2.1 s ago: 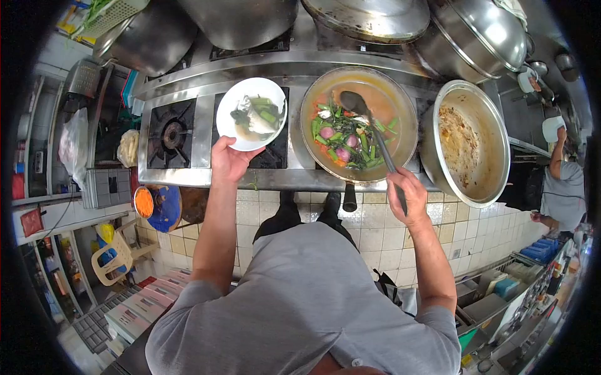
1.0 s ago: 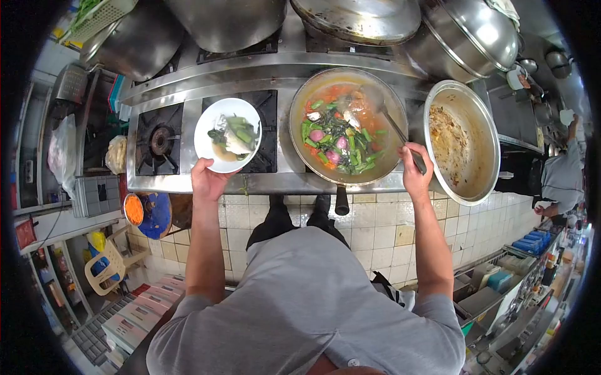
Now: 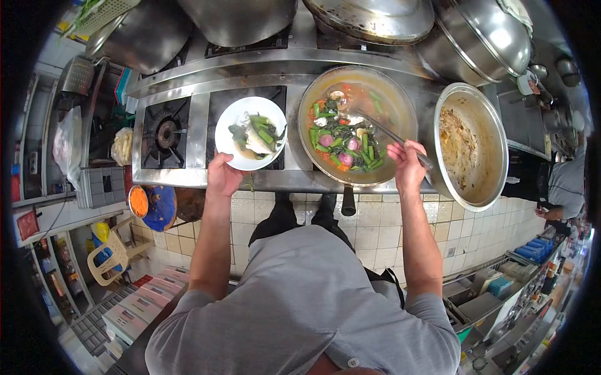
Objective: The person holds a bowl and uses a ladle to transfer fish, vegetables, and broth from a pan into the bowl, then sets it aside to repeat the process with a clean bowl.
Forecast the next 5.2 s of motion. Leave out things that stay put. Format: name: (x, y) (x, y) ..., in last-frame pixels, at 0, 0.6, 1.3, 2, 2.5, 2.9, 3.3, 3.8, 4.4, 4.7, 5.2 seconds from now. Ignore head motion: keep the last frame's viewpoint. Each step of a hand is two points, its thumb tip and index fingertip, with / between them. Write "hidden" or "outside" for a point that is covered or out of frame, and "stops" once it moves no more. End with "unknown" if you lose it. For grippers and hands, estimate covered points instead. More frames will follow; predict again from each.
white bowl: (251, 133) (257, 135) (256, 132) (264, 131) (267, 131) (269, 130) (276, 130) (321, 133) (357, 131) stops
long metal ladle: (387, 134) (394, 140) (409, 144) (412, 170) (409, 177) (408, 177) (414, 181) (431, 172) (406, 175) (413, 178) (401, 185)
left hand: (230, 154)/(236, 135) (234, 155)/(241, 135) (233, 152)/(241, 132) (241, 150)/(249, 130) (243, 149)/(253, 129) (246, 149)/(255, 129) (251, 149)/(262, 129) (295, 144)/(297, 127) (334, 140)/(331, 122) (330, 138)/(328, 121) (334, 134)/(332, 116)
right hand: (406, 144)/(406, 141) (413, 174)/(411, 168) (424, 173)/(426, 169) (424, 202)/(426, 196) (422, 197)/(422, 195) (424, 192)/(423, 191) (434, 199)/(433, 196) (459, 206)/(458, 200) (428, 232)/(429, 228) (423, 246)/(423, 237) (409, 242)/(406, 233)

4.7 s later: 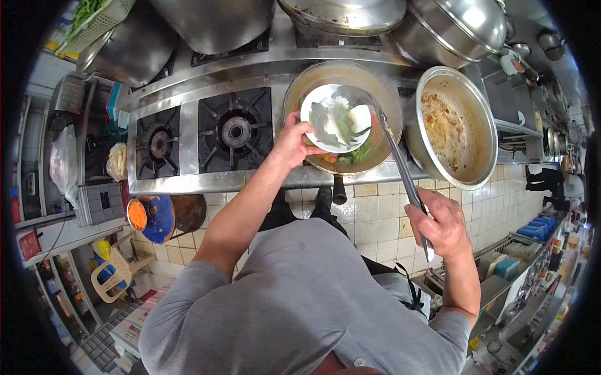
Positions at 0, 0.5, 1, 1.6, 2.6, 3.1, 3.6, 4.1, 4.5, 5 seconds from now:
white bowl: (336, 118) (339, 116) (342, 114) (342, 110) (264, 107) (224, 126) (239, 121) (241, 122) (242, 124) (235, 119)
long metal ladle: (394, 153) (384, 163) (390, 157) (387, 160) (398, 125) (400, 164) (385, 169) (415, 156) (402, 158) (403, 158)
left hand: (313, 128)/(310, 113) (316, 123)/(314, 108) (318, 121)/(316, 107) (318, 118)/(317, 105) (243, 128)/(249, 109) (207, 149)/(214, 131) (219, 143)/(226, 125) (221, 144)/(226, 125) (220, 143)/(231, 128) (219, 141)/(227, 124)
right hand: (414, 220)/(412, 210) (400, 219)/(395, 209) (403, 214)/(400, 204) (401, 218)/(397, 209) (402, 153)/(404, 150) (423, 205)/(421, 201) (400, 211)/(396, 202) (426, 186)/(428, 180) (411, 167)/(415, 166) (422, 162)/(420, 163)

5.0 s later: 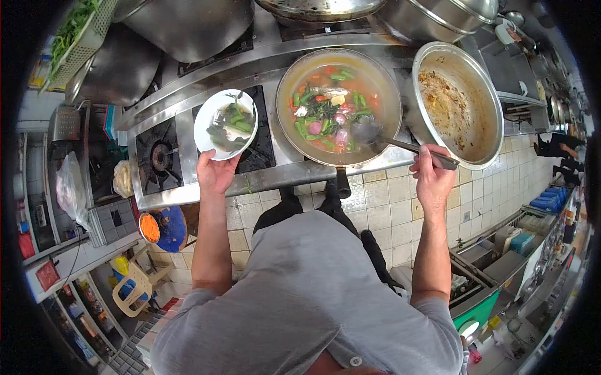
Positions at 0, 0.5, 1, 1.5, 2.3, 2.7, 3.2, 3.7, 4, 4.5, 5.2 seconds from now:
white bowl: (226, 125) (236, 126) (269, 119) (315, 103) (311, 99) (313, 96) (297, 97) (241, 117) (247, 120) (269, 117) (326, 105)
long metal ladle: (404, 145) (393, 143) (410, 132) (389, 123) (383, 125) (363, 143) (404, 127) (393, 132) (392, 135) (395, 133) (399, 139)
left hand: (213, 150)/(219, 131) (213, 144)/(225, 128) (244, 132)/(255, 118) (292, 113)/(301, 104) (288, 112)/(296, 102) (291, 110)/(298, 101) (273, 112)/(283, 101) (221, 136)/(228, 120) (226, 140)/(234, 123) (246, 133)/(254, 119) (305, 114)/(311, 107)
right hand: (424, 148)/(422, 149) (425, 154)/(423, 152) (451, 161)/(449, 155) (446, 168)/(448, 158) (411, 190)/(417, 185) (386, 207)/(381, 197) (409, 176)/(411, 175) (406, 153)/(406, 151) (410, 155)/(409, 153) (418, 151)/(417, 149) (435, 171)/(436, 163)

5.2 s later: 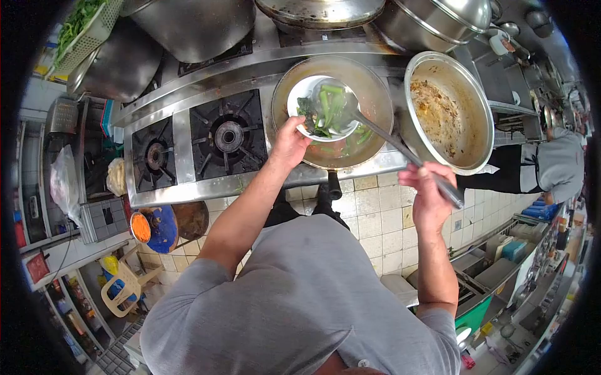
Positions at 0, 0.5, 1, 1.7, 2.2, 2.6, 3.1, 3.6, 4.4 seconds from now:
white bowl: (321, 109) (293, 106) (263, 110) (315, 112) (315, 105) (252, 114) (227, 125) (252, 123) (321, 115)
long metal ladle: (390, 140) (394, 126) (384, 141) (400, 134) (404, 132) (385, 135) (386, 140) (392, 142) (394, 142)
left hand: (300, 116)/(306, 110) (268, 118)/(276, 108) (239, 127)/(246, 113) (293, 119)/(300, 112) (292, 115)/(300, 103) (229, 133)/(233, 114) (205, 147)/(210, 128) (227, 142)/(235, 125) (298, 124)/(306, 113)
right hand: (424, 170)/(425, 163) (401, 157)/(404, 154) (405, 160)/(405, 157) (438, 164)/(437, 159) (413, 174)/(414, 171) (392, 156)/(394, 153) (408, 153)/(407, 150) (418, 163)/(419, 159) (432, 179)/(432, 172)

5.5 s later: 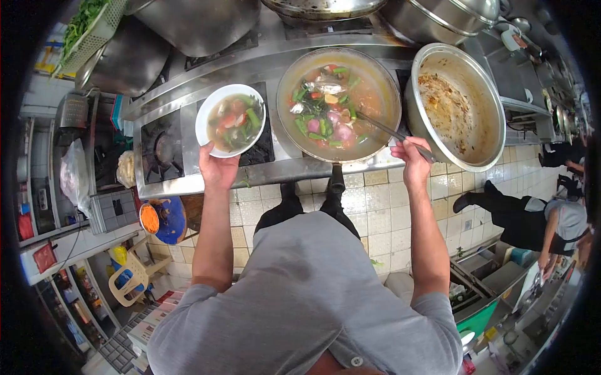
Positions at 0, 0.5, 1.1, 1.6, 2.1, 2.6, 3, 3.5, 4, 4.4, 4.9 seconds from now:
white bowl: (230, 121) (225, 132) (182, 143) stops
long metal ladle: (387, 129) (394, 127) (379, 130) (408, 204) (424, 313) (441, 258) (475, 228) (505, 205) (522, 211) (544, 206) (477, 224)
white bowl: hidden hidden hidden hidden hidden hidden hidden (466, 341) (492, 315) (552, 224) (539, 192)
left hand: (211, 141)/(218, 124) (209, 150)/(218, 138) (176, 158)/(182, 154) (161, 161)/(165, 166) (445, 305)/(437, 303) (436, 264)/(432, 269) (465, 235)/(470, 223) (498, 211)/(499, 209) (514, 219)/(514, 219) (544, 230)/(538, 215) (508, 196)/(506, 195)
right hand: (408, 141)/(408, 138) (422, 148)/(422, 144) (386, 180)/(383, 174) (403, 246)/(407, 246) (419, 320)/(420, 319) (440, 279)/(443, 271) (494, 282)/(492, 278) (462, 340)/(460, 332) (482, 318)/(481, 325) (539, 230)/(537, 224) (513, 167)/(498, 155)

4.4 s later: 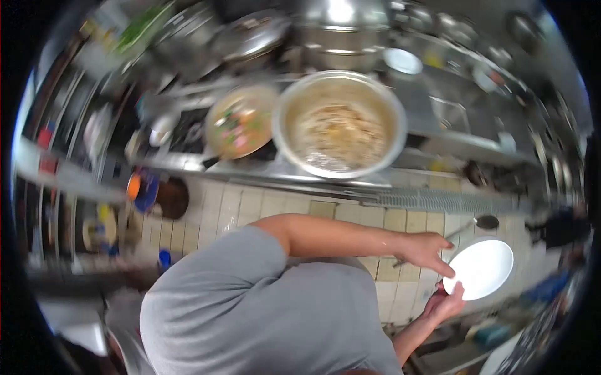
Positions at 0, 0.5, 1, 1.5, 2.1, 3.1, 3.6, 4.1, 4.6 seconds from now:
long metal ladle: (453, 235) (257, 200) (252, 113) (248, 89) (251, 105) (269, 92) (227, 80) (237, 83) (247, 95)
white bowl: (480, 269) (264, 134) (162, 148) (140, 162) (141, 141) (202, 115) (215, 106) (164, 121) (158, 129)
small cooked fish: hidden (244, 113) (244, 113) (244, 113) (245, 116) (254, 109) (250, 127) (185, 142) (177, 150)
left hand: (448, 272)/(448, 253) (258, 156)/(271, 163) (163, 165)/(171, 162) (145, 176)/(144, 174) (139, 156)/(144, 151) (204, 122)/(203, 117) (214, 121)/(219, 113) (159, 136)/(165, 130) unknown
right hand: (461, 283)/(463, 275) (318, 146)/(306, 139) (255, 118)/(260, 121) (262, 87)/(266, 88) (259, 100)/(263, 101) (280, 84)/(281, 83) (233, 73)/(235, 73) (250, 78)/(251, 78) (257, 89)/(258, 91)

